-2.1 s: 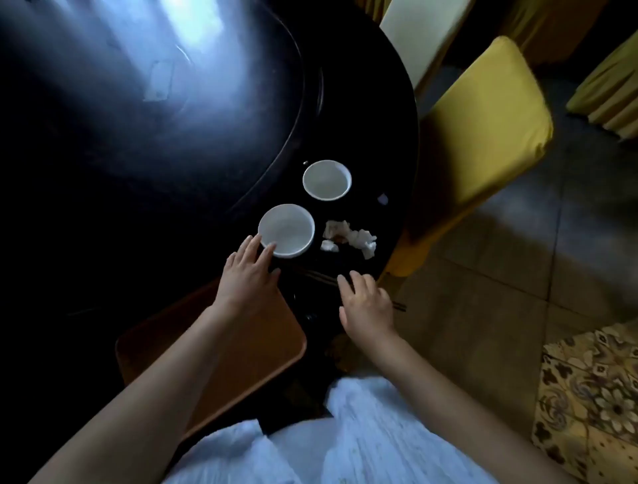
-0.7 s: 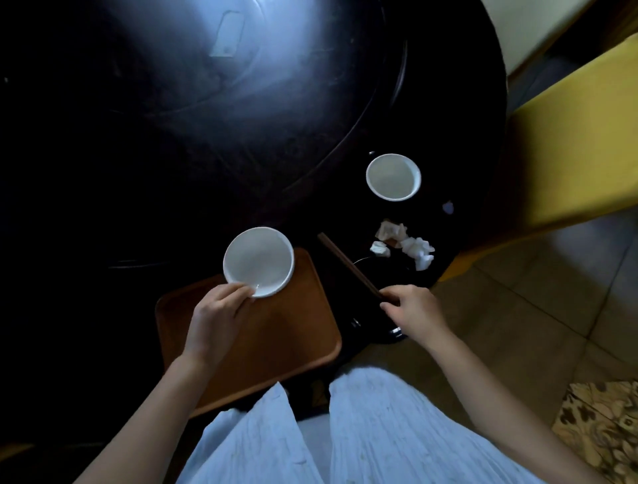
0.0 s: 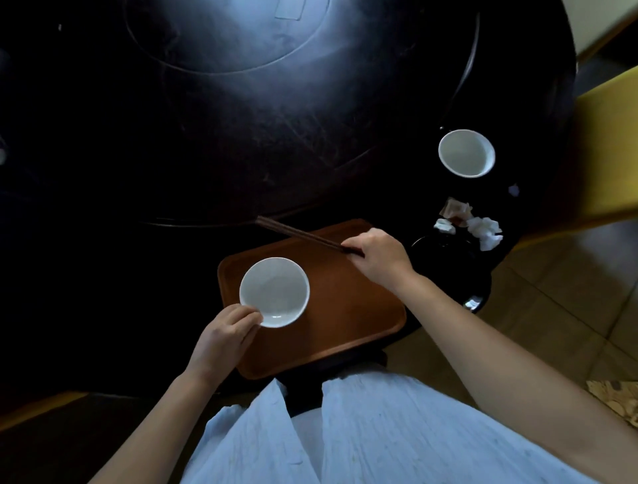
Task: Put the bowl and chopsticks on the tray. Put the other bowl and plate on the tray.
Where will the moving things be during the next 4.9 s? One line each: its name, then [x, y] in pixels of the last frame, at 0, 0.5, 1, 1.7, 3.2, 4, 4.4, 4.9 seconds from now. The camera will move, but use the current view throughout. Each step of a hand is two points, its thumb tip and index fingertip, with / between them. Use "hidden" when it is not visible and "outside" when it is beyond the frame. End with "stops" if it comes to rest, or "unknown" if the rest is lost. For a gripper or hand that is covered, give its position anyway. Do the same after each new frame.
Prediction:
white bowl: [274, 292] [266, 298] [264, 293] [262, 281] stops
pair of brown chopsticks: [309, 237] [287, 255] [290, 252] [289, 248] hidden hidden hidden hidden
black cup with white interior: [467, 155] [467, 155] [467, 155] [467, 155] [467, 155] [464, 160] [453, 188] [366, 260]
black saucer: [451, 274] [451, 274] [451, 274] [451, 274] [451, 274] [435, 268] [380, 258] [349, 279]
left hand: [252, 332]/[256, 321] [251, 340]/[243, 322] [249, 325]/[249, 322] [244, 313]/[244, 308] [427, 251]/[413, 226] [395, 256]/[389, 250] [345, 271]/[347, 266] [320, 296]/[307, 292]
right hand: [349, 250]/[341, 239] [327, 258]/[314, 259] [337, 255]/[329, 255] [336, 249]/[326, 248] [496, 199]/[486, 170] [477, 194]/[480, 187] [468, 222]/[469, 214] [391, 277]/[390, 282]

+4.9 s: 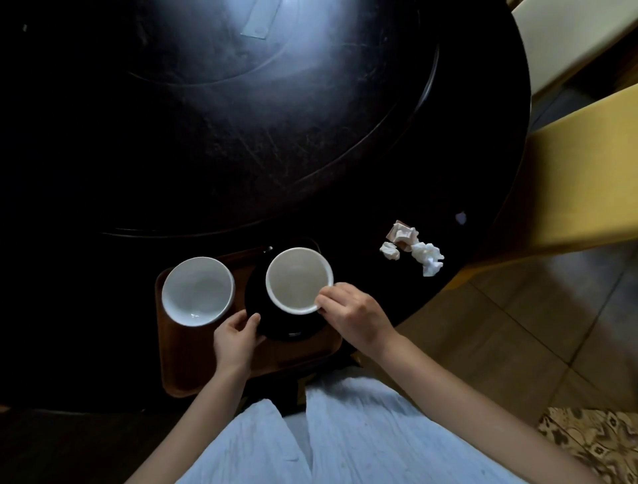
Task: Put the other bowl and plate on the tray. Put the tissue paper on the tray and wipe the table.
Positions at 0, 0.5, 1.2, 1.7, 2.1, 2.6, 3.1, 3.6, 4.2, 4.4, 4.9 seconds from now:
black cup with white interior: [299, 280] [288, 293] [281, 289] [281, 278] [282, 272] stops
black saucer: [289, 297] [286, 297] [279, 295] [278, 287] [282, 282] stops
crumpled tissue with brown wrapper: [400, 239] [400, 239] [400, 239] [400, 239] [400, 239] [400, 239] [409, 234] [403, 236] [410, 244] [411, 243] [408, 254]
crumpled white tissue: [428, 257] [428, 257] [428, 257] [428, 257] [428, 257] [428, 257] [425, 251] [419, 253] [439, 259] [441, 258] [434, 254]
left hand: [257, 313]/[248, 308] [262, 324]/[259, 319] [260, 324]/[261, 323] [262, 320]/[261, 318] [256, 311]/[258, 307] [332, 317]/[339, 309] [390, 256]/[423, 231] [396, 255]/[406, 244] [398, 249]/[411, 241] [398, 244]/[410, 239] [403, 260]/[409, 243]
right hand: [323, 299]/[322, 304] [295, 333]/[298, 284] [292, 320]/[299, 318] [304, 304]/[297, 303] [303, 301]/[297, 298] [375, 298]/[368, 284] [436, 267]/[423, 240] [433, 261]/[427, 257] [447, 266]/[443, 257] [448, 266]/[444, 256] [440, 260]/[435, 250]

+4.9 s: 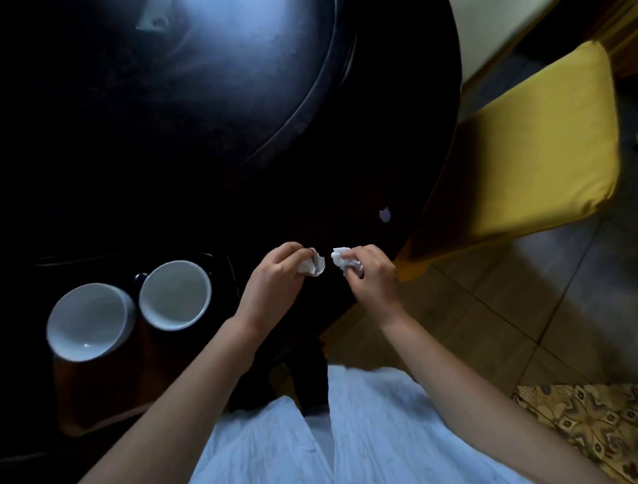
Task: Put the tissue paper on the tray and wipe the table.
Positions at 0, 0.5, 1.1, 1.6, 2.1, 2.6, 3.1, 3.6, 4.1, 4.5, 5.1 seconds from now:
crumpled tissue with brown wrapper: [312, 263] [170, 366] [134, 371] [121, 375] stops
crumpled white tissue: [345, 260] [230, 343] [197, 356] [190, 361] [201, 354] [252, 352] [356, 299] [413, 210] [392, 191] [387, 191] [378, 224]
left hand: [304, 272]/[310, 253] [160, 379]/[165, 363] [132, 395]/[134, 363] [167, 407]/[173, 366] [180, 407]/[182, 368] [189, 394]/[186, 367] [313, 320]/[307, 292] [321, 307]/[309, 275] stops
right hand: [350, 267]/[344, 257] [240, 349]/[230, 342] [210, 380]/[199, 358] [214, 391]/[194, 367] [225, 377]/[212, 372] [264, 366]/[258, 365] [366, 314]/[363, 310] [418, 221]/[412, 202] [400, 192]/[398, 186] [395, 190]/[390, 188] [389, 222]/[379, 222]

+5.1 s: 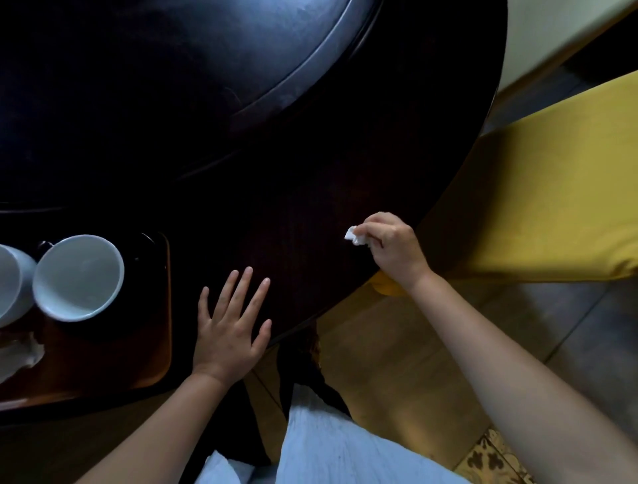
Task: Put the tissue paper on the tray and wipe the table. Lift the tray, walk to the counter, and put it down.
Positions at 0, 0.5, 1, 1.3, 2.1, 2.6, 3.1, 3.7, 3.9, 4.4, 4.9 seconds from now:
crumpled white tissue: [356, 236] [353, 281] [348, 309] [332, 319] [171, 344] [100, 369] [110, 351] [94, 364] stops
left hand: [268, 320]/[263, 281] [268, 320]/[263, 281] [267, 320]/[263, 280] [268, 320]/[264, 280] [56, 407]/[80, 369] [76, 416]/[93, 372] [74, 422]/[91, 375] outside outside outside outside
right hand: [371, 235]/[358, 233] [365, 277]/[355, 279] [355, 308]/[347, 305] [343, 321]/[332, 316] [191, 349]/[173, 341] [118, 386]/[99, 369] [102, 388]/[122, 358] [78, 402]/[114, 358] [132, 350]/[161, 316] [165, 312]/[178, 283] [170, 312]/[177, 290]

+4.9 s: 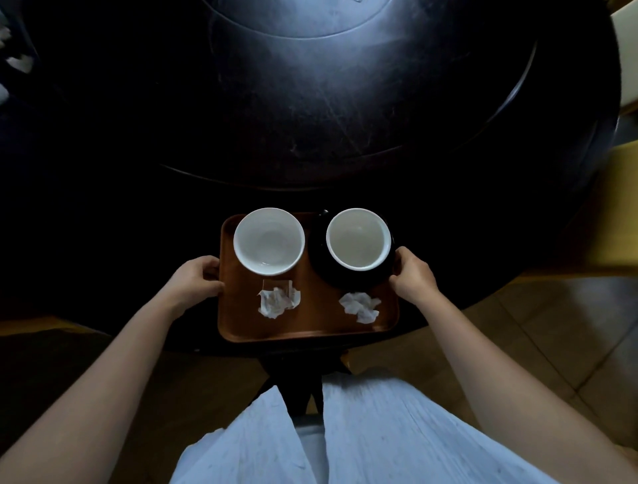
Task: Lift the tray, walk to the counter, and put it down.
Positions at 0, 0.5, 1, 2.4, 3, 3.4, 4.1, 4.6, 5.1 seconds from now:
white bowl: [269, 242] [268, 237] [272, 241] outside outside outside outside hidden hidden
black cup with white interior: [358, 239] [357, 235] [366, 240] outside outside outside hidden hidden hidden
black saucer: [352, 250] [351, 246] [357, 252] outside outside outside outside hidden hidden
brown rectangular tray: [308, 275] [306, 272] [312, 279] outside outside outside outside outside hidden
crumpled tissue with brown wrapper: [279, 299] [276, 295] [281, 302] outside outside outside outside outside hidden
crumpled white tissue: [360, 306] [359, 306] [366, 312] outside outside outside outside outside hidden
left hand: [225, 286]/[228, 269] [224, 284]/[230, 260] [226, 290]/[232, 266] [492, 444]/[552, 467] outside outside outside outside unknown
right hand: [392, 276]/[393, 260] [389, 276]/[385, 256] [397, 281]/[392, 259] outside outside outside outside outside unknown

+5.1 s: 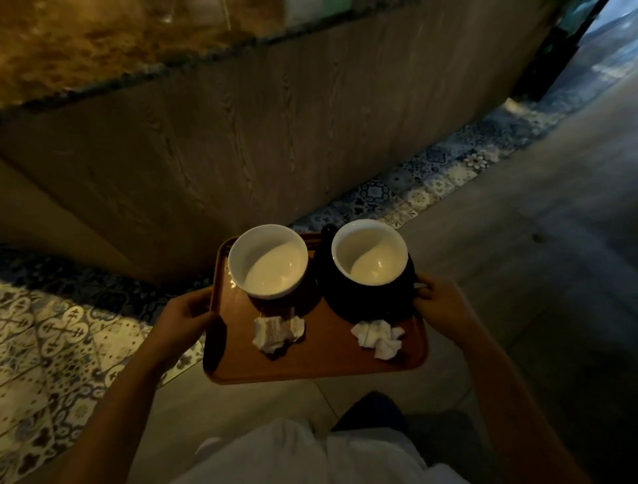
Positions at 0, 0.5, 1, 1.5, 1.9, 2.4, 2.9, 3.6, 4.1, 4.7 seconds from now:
white bowl: [268, 261] [324, 168] [316, 102] [307, 53] [320, 15] outside outside outside outside outside
pair of brown chopsticks: [313, 242] [352, 148] [338, 88] [325, 40] [334, 1] outside outside outside outside outside
black cup with white interior: [370, 254] [393, 151] [370, 91] [355, 44] [361, 2] outside outside outside outside outside
black saucer: [365, 276] [393, 170] [370, 107] [356, 60] [363, 18] outside outside outside outside outside
brown rectangular tray: [315, 304] [365, 194] [350, 124] [339, 73] [351, 31] outside outside outside outside outside
crumpled tissue with brown wrapper: [278, 332] [342, 224] [333, 149] [323, 96] [340, 57] [315, 24] outside [276, 5] [274, 10] [271, 2]
crumpled white tissue: [378, 337] [414, 215] [390, 144] [375, 94] [384, 49] [361, 18] outside outside [313, 4] outside
left hand: [222, 313]/[233, 289] [302, 213]/[308, 191] [301, 138]/[305, 118] [296, 77]/[299, 60] [317, 42]/[320, 24] [289, 12]/outside outside outside outside outside
right hand: [410, 295]/[398, 278] [435, 174]/[422, 173] [405, 111]/[407, 113] [387, 68]/[385, 69] [389, 24]/[380, 19] outside outside outside outside outside

